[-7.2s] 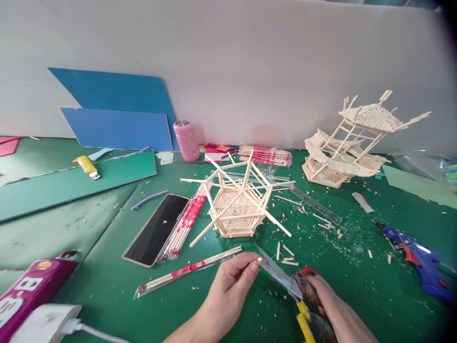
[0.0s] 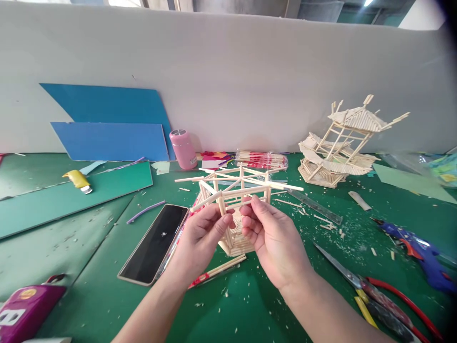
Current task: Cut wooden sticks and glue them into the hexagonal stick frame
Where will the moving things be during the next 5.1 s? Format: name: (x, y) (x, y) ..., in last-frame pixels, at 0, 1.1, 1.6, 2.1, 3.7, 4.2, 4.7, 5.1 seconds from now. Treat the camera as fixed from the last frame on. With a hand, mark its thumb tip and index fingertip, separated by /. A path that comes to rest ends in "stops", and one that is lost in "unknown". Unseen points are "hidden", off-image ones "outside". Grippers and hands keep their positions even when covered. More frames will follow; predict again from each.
scissors with red and yellow handles: (364, 289) (364, 289) (364, 289) (364, 289) hidden hidden (310, 305) (303, 304)
short wooden stick: (239, 204) (236, 205) (236, 206) (249, 260) (276, 290) (274, 277) (258, 270) (258, 272)
left hand: (234, 217)/(240, 209) (228, 214)/(234, 221) (229, 215)/(233, 224) (229, 226)/(231, 230) (284, 294)/(295, 296) (282, 279)/(289, 288) (261, 273)/(269, 286) (260, 279)/(271, 290)
right hand: (252, 198)/(247, 202) (249, 199)/(244, 205) (249, 200)/(244, 203) (256, 244)/(246, 257) unknown

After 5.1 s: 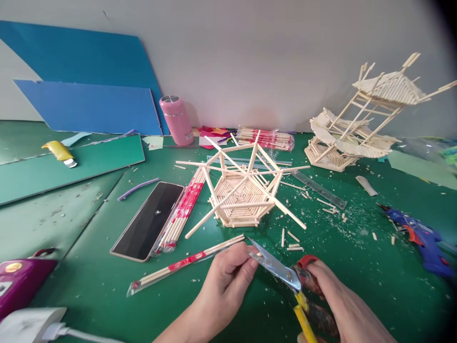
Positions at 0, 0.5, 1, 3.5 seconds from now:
scissors with red and yellow handles: (299, 284) (299, 286) (301, 290) (311, 307)
left hand: (259, 262)/(270, 273) (258, 262)/(270, 273) (259, 265)/(270, 279) (291, 303)/(294, 322)
right hand: (309, 326)/(299, 265) (305, 325)/(300, 269) (311, 338)/(301, 273) (314, 317)/(314, 300)

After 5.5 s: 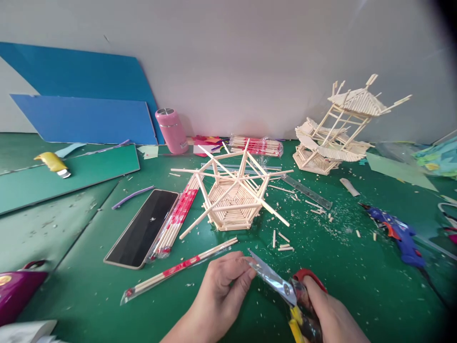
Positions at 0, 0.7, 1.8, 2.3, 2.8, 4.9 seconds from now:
left hand: (255, 271)/(262, 289) (262, 278)/(266, 300) (252, 266)/(263, 269) (253, 271)/(264, 281) (256, 272)/(266, 284) (259, 269)/(261, 287)

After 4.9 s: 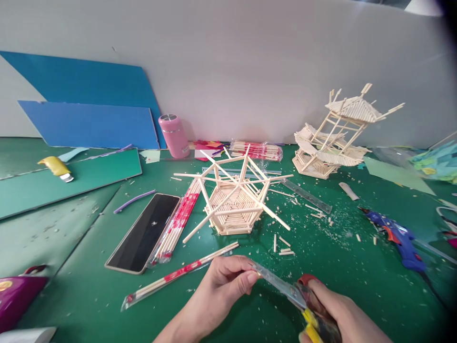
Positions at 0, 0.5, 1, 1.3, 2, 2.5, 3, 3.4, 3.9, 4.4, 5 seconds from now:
short wooden stick: (257, 274) (257, 264) (256, 263) (257, 243) (246, 218) (237, 196) (235, 193) stops
left hand: (261, 273)/(263, 291) (261, 262)/(262, 282) (256, 268)/(264, 289) (223, 250)/(225, 248) (228, 207)/(233, 212) (228, 200)/(233, 197) (229, 199)/(236, 190) (229, 199)/(236, 194) (230, 196)/(238, 187) (227, 197)/(236, 193) (227, 199)/(237, 192)

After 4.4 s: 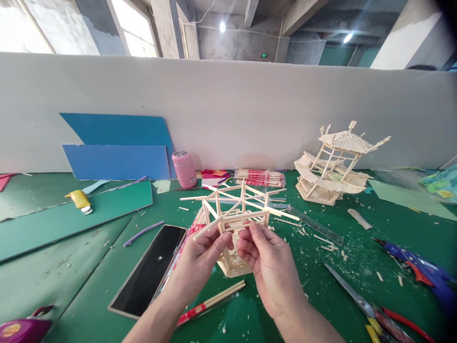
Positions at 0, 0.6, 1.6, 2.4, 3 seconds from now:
short wooden stick: (241, 227) (240, 228) (245, 244) (245, 254) (245, 255)
left hand: (233, 233)/(242, 228) (233, 235)/(242, 226) (236, 258)/(240, 260) (232, 267)/(228, 245) (230, 264)/(232, 256)
right hand: (250, 223)/(245, 229) (250, 223)/(244, 231) (255, 241)/(247, 251) (252, 251)/(245, 258) (253, 251)/(244, 260)

